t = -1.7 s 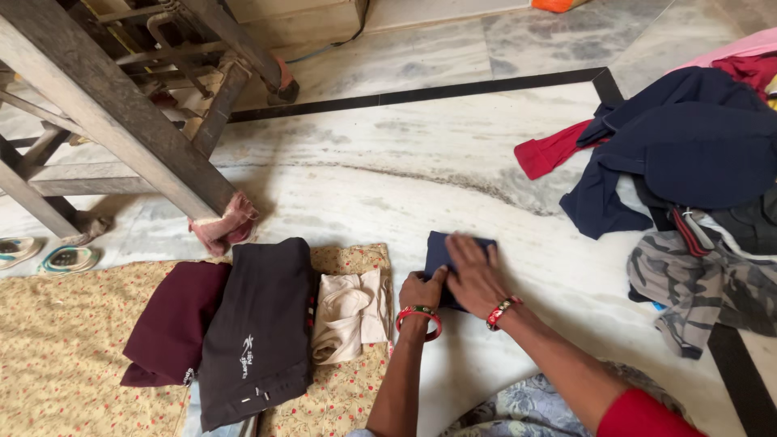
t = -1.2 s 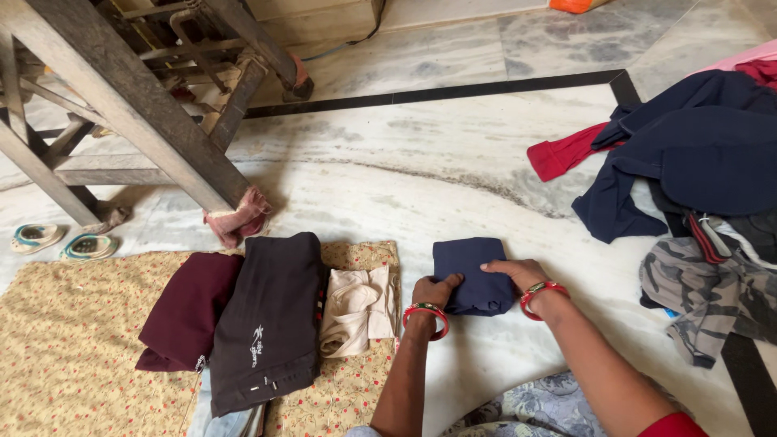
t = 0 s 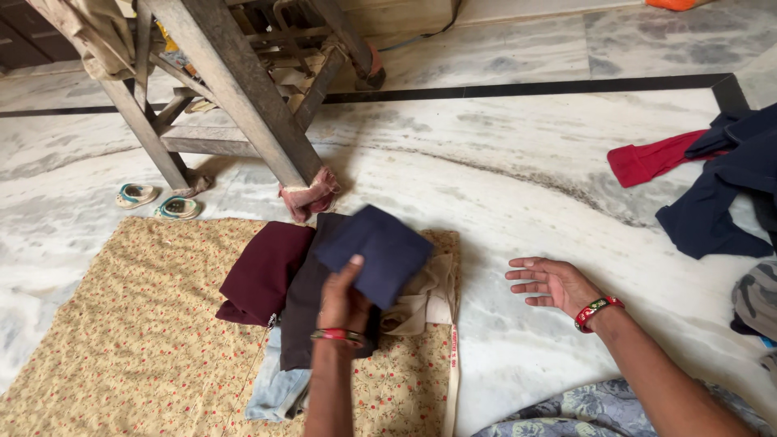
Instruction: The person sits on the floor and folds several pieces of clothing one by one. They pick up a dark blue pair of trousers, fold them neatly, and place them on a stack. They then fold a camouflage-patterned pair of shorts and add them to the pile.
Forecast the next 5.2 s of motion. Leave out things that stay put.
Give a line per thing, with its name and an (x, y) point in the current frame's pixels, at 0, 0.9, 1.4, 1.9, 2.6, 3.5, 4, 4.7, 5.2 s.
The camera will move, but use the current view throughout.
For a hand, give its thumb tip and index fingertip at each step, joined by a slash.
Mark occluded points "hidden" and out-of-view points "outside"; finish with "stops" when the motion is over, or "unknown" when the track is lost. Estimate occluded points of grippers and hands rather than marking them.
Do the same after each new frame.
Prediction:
folded navy blue garment: (375, 254) (263, 263) (255, 265) (266, 262) stops
dark blue trousers: (731, 182) (731, 182) (731, 182) (731, 182) (731, 182) (731, 182) (731, 182) (636, 224) (556, 233)
left hand: (357, 258)/(364, 246) (253, 281)/(230, 285) (289, 257)/(258, 237) (299, 255)/(267, 241) (427, 243)/(403, 219) (592, 260)/(564, 238) (646, 269)/(618, 245) (514, 257)/(493, 249) (506, 308)/(499, 283)
right hand: (531, 264)/(512, 265) (529, 271)/(515, 276) (527, 278)/(516, 278) (523, 281)/(512, 280) (509, 279)/(494, 281) (658, 226)/(638, 219) outside (533, 294)/(551, 302) (538, 271)/(550, 261)

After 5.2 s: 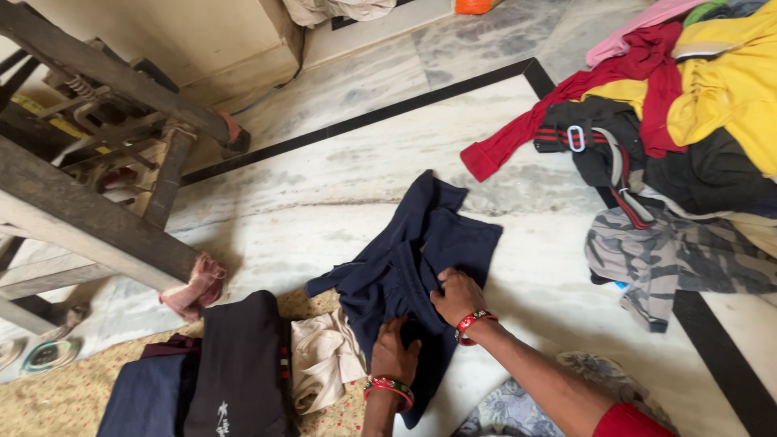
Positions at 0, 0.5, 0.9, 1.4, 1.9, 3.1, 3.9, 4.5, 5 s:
dark blue trousers: (410, 273) (413, 268) (412, 274) (416, 277) (424, 263) (407, 299) (391, 292) (403, 284) (391, 282)
left hand: (415, 342)/(403, 318) (399, 302)/(399, 289) (392, 317)/(388, 302) (400, 293)/(404, 283) (392, 292)/(399, 290) (365, 283)/(372, 273) (365, 291)/(372, 280) (371, 278)/(379, 269) (360, 295)/(373, 284)
right hand: (434, 292)/(442, 278) (415, 312)/(409, 280) (411, 304)/(406, 296) (422, 268)/(410, 282) (392, 281)/(409, 298) (353, 310)/(355, 312) (367, 374)/(367, 326) (372, 267)/(394, 264) (351, 306)/(396, 320)

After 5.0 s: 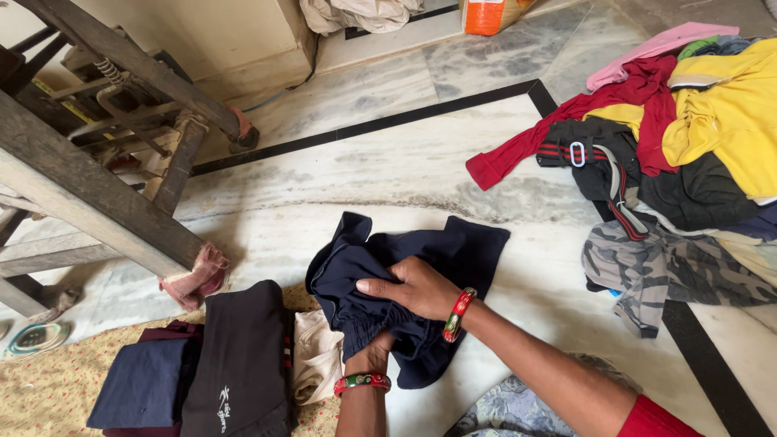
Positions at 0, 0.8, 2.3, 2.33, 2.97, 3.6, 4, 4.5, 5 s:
dark blue trousers: (391, 282) (394, 291) (455, 262) (454, 262) (437, 281) (426, 289) (422, 278) (428, 280) (396, 279)
left hand: (366, 287)/(378, 278) (384, 305)/(379, 281) (262, 278)/(251, 273) (261, 277)/(253, 275) (421, 316)/(422, 268) (382, 298)/(363, 288) (426, 301)/(430, 296) (411, 296)/(409, 287) (385, 275)/(396, 278)
right hand: (364, 289)/(404, 306) (369, 269)/(403, 286) (528, 224)/(514, 227) (528, 225)/(511, 227) (428, 326)/(433, 302) (449, 280)/(441, 266) (438, 287)/(434, 274) (397, 288)/(409, 277) (389, 317)/(397, 317)

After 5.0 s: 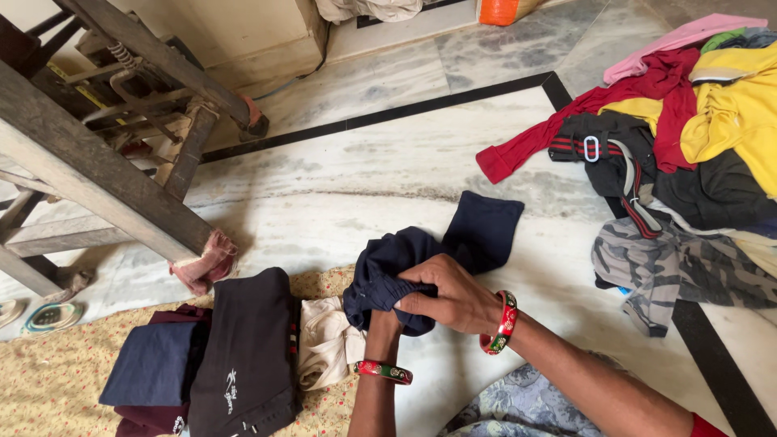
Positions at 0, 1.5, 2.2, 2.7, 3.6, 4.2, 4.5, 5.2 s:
dark blue trousers: (407, 269) (385, 314) (383, 312) (377, 331) (425, 286) (468, 224) (462, 243) (435, 287)
left hand: (395, 266)/(406, 269) (407, 237)/(398, 238) (400, 284)/(394, 282) (395, 307)/(384, 302) (440, 273)/(443, 264) (267, 257)/(265, 244) (278, 262)/(242, 242) (445, 299)/(422, 263)
right hand: (400, 307)/(408, 307) (399, 297)/(399, 305) (401, 290)/(408, 295) (381, 323)/(383, 338) (447, 217)/(444, 220) (586, 166)/(575, 174) (578, 171)/(568, 175) (442, 285)/(436, 311)

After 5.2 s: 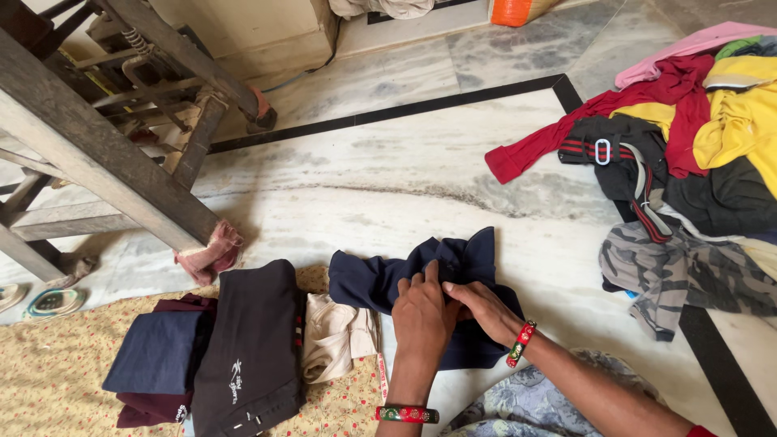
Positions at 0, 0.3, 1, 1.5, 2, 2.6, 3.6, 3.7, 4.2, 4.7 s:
dark blue trousers: (443, 285) (444, 292) (451, 297) (454, 296) (446, 297) (445, 304) (442, 297) (441, 294) (437, 286) (432, 288)
left hand: (453, 298)/(431, 261) (429, 303)/(424, 264) (429, 302)/(437, 266) (428, 301)/(435, 258) (417, 308)/(427, 271) (417, 305)/(421, 264) (397, 301)/(404, 269) (389, 298)/(396, 270) (380, 267)/(383, 263) (372, 263)/(359, 234)
right hand: (450, 283)/(443, 310) (466, 270)/(452, 291) (474, 269)/(466, 277) (481, 263)/(474, 268) (482, 257)/(476, 268) (460, 294)/(445, 295) (481, 254)/(451, 270) (483, 258)/(458, 258) (468, 259)/(459, 251) (468, 253)/(441, 256)

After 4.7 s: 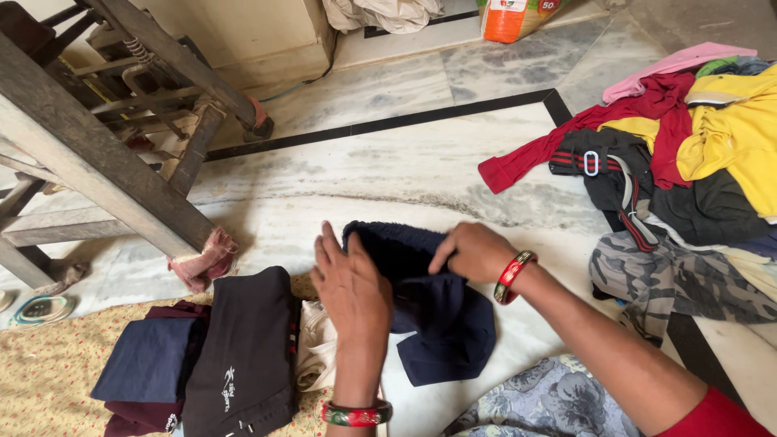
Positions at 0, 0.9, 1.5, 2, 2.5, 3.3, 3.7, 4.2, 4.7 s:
dark blue trousers: (427, 294) (429, 288) (388, 276) (376, 246) (370, 238) (382, 219) (364, 200) (392, 211) (380, 213)
left hand: (368, 268)/(355, 240) (380, 226)/(375, 194) (284, 189)/(311, 185) (274, 178)/(269, 182) (233, 179)/(212, 173) (246, 143)/(268, 95) (190, 92)/(209, 25) (306, 165)/(385, 105) (255, 14)/(264, 90)
right hand: (462, 260)/(436, 262) (438, 211)/(397, 205) (434, 229)/(440, 227) (443, 145)/(425, 129) (443, 103)/(422, 76) (436, 96)/(426, 67) (427, 20)/outside (443, 21)/(415, 16) (340, 62)/(351, 26)

